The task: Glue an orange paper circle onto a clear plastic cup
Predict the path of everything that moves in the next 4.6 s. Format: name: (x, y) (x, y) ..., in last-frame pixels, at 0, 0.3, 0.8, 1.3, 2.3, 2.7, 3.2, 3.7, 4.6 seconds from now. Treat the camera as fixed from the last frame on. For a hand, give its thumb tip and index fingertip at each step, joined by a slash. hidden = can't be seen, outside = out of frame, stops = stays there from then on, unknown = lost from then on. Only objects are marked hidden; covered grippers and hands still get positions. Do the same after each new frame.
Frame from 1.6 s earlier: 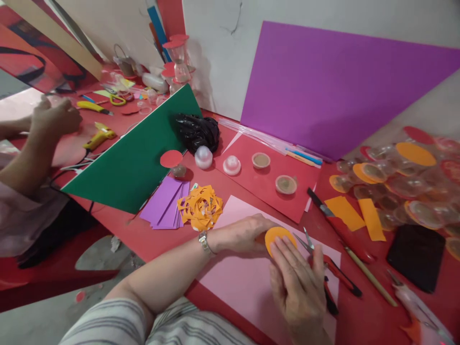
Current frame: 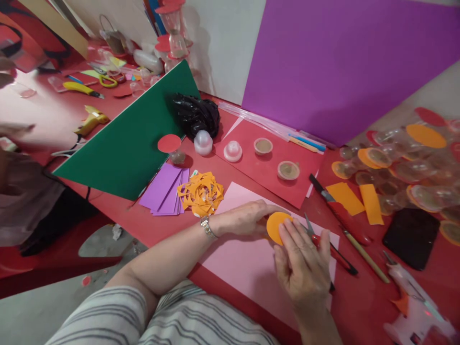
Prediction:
left hand: (277, 234)/(294, 220) (277, 235)/(292, 223) (281, 234)/(295, 217) (276, 229)/(293, 221) (281, 236)/(297, 231) (274, 237)/(292, 226) (277, 238)/(289, 227) (273, 239)/(279, 233) (275, 235)/(272, 235)
right hand: (277, 242)/(279, 226) (277, 243)/(281, 225) (274, 243)/(275, 224) (275, 244)/(278, 220) (274, 244)/(278, 222) (273, 241)/(278, 223) (286, 249)/(284, 229) (281, 244)/(276, 229) (274, 241)/(276, 223)

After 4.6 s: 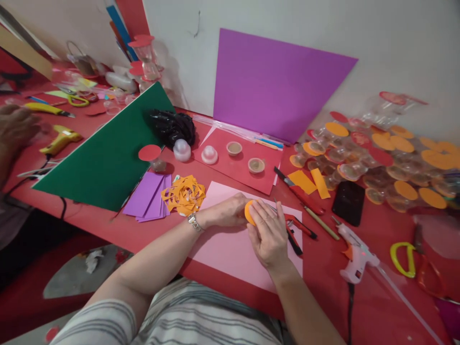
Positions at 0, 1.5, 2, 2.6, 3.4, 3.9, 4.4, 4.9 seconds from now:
left hand: (252, 220)/(249, 220) (254, 221)/(251, 220) (254, 220)/(251, 215) (253, 218)/(253, 214) (254, 220)/(251, 216) (254, 225)/(262, 208) (250, 227)/(263, 211) (253, 220)/(261, 207)
right hand: (249, 222)/(248, 205) (248, 223)/(248, 206) (255, 223)/(252, 206) (251, 220)/(249, 205) (251, 220)/(250, 202) (259, 222)/(253, 204) (250, 222)/(247, 203) (250, 225)/(246, 205)

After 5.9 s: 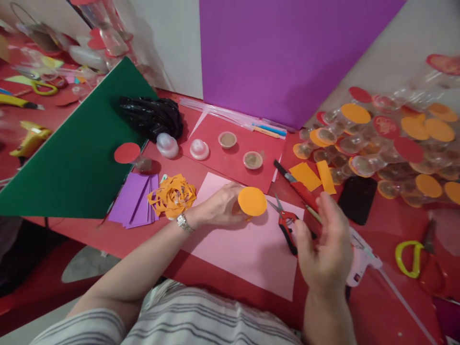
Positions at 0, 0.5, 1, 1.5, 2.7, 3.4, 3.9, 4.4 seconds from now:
clear plastic hourglass cup with orange cap: (251, 206) (236, 220) (237, 213) (242, 218) (246, 218) (244, 218) (242, 220) (245, 216)
left hand: (249, 219)/(252, 204) (235, 235)/(241, 222) (238, 225)/(240, 213) (237, 229)/(248, 214) (238, 222)/(248, 214) (240, 221)/(244, 218) (240, 223)/(240, 222) (246, 220)/(248, 212)
right hand: (291, 221)/(323, 195) (282, 229)/(292, 212) (280, 220)/(285, 204) (283, 223)/(291, 205) (292, 214)/(299, 202) (243, 230)/(245, 201) (230, 229)/(235, 205) (238, 228)/(237, 213)

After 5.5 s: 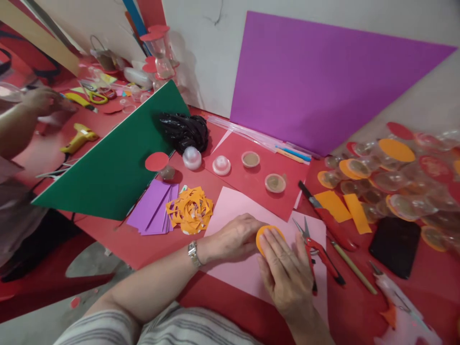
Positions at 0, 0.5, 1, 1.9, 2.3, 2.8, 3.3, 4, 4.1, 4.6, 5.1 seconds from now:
clear plastic hourglass cup with orange cap: (265, 241) (261, 240) (265, 243) (266, 234) (271, 231) (265, 233) stops
left hand: (267, 244)/(274, 240) (265, 244)/(269, 237) (266, 247)/(275, 237) (274, 254)/(277, 209) (271, 258)/(267, 202) (266, 248)/(266, 217) (268, 255)/(270, 205) (266, 250)/(270, 211) (266, 248)/(271, 215) (270, 250)/(270, 213) (263, 243)/(270, 221)
right hand: (261, 253)/(259, 236) (265, 252)/(262, 237) (264, 256)/(262, 238) (271, 248)/(279, 220) (272, 243)/(290, 225) (270, 252)/(282, 227) (265, 253)/(289, 227) (270, 248)/(291, 227) (272, 250)/(292, 225) (277, 251)/(293, 231) (288, 252)/(297, 236)

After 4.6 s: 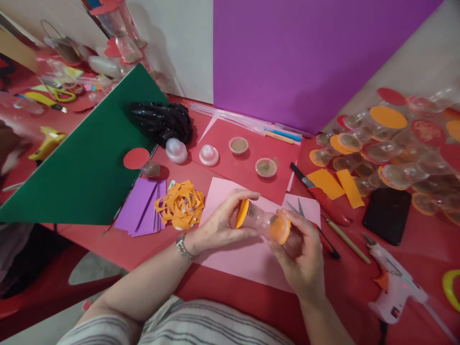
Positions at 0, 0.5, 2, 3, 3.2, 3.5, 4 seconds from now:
clear plastic hourglass cup with orange cap: (262, 220) (258, 221) (259, 227) (257, 233) (258, 234) (260, 236) (262, 234)
orange paper circle: (280, 228) (276, 227) (275, 223) (271, 230) stops
left hand: (262, 238)/(260, 200) (255, 231)/(260, 208) (261, 234)/(261, 218) (266, 244)/(267, 223) stops
right hand: (270, 237)/(285, 216) (281, 237)/(289, 220) (281, 235)/(277, 233) (274, 242)/(272, 237) (277, 243)/(273, 238) (280, 241)/(274, 239) (283, 240)/(276, 239)

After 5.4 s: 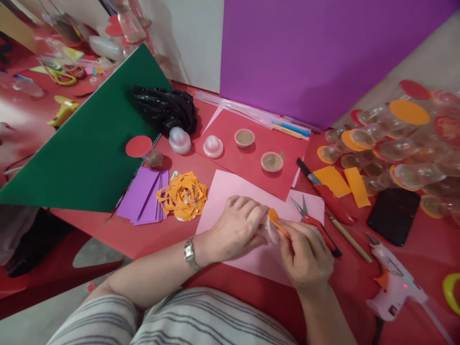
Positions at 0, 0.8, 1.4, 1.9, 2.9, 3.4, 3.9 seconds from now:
clear plastic hourglass cup with orange cap: (264, 228) (262, 226) (264, 227) (268, 230) (271, 234) (274, 232) (274, 242)
orange paper circle: (278, 223) (285, 221) (285, 225) (294, 222) (300, 228) stops
left hand: (272, 238)/(270, 215) (275, 245)/(266, 216) (272, 244)/(269, 218) (271, 246)/(273, 219) (272, 234)/(275, 226) (276, 234)/(275, 223) (270, 246)/(274, 236)
right hand: (283, 228)/(277, 224) (282, 227)/(280, 226) (277, 226)/(278, 225) (282, 223)/(281, 221) (287, 222)/(288, 225) (293, 220)/(294, 224) (286, 225)/(290, 227)

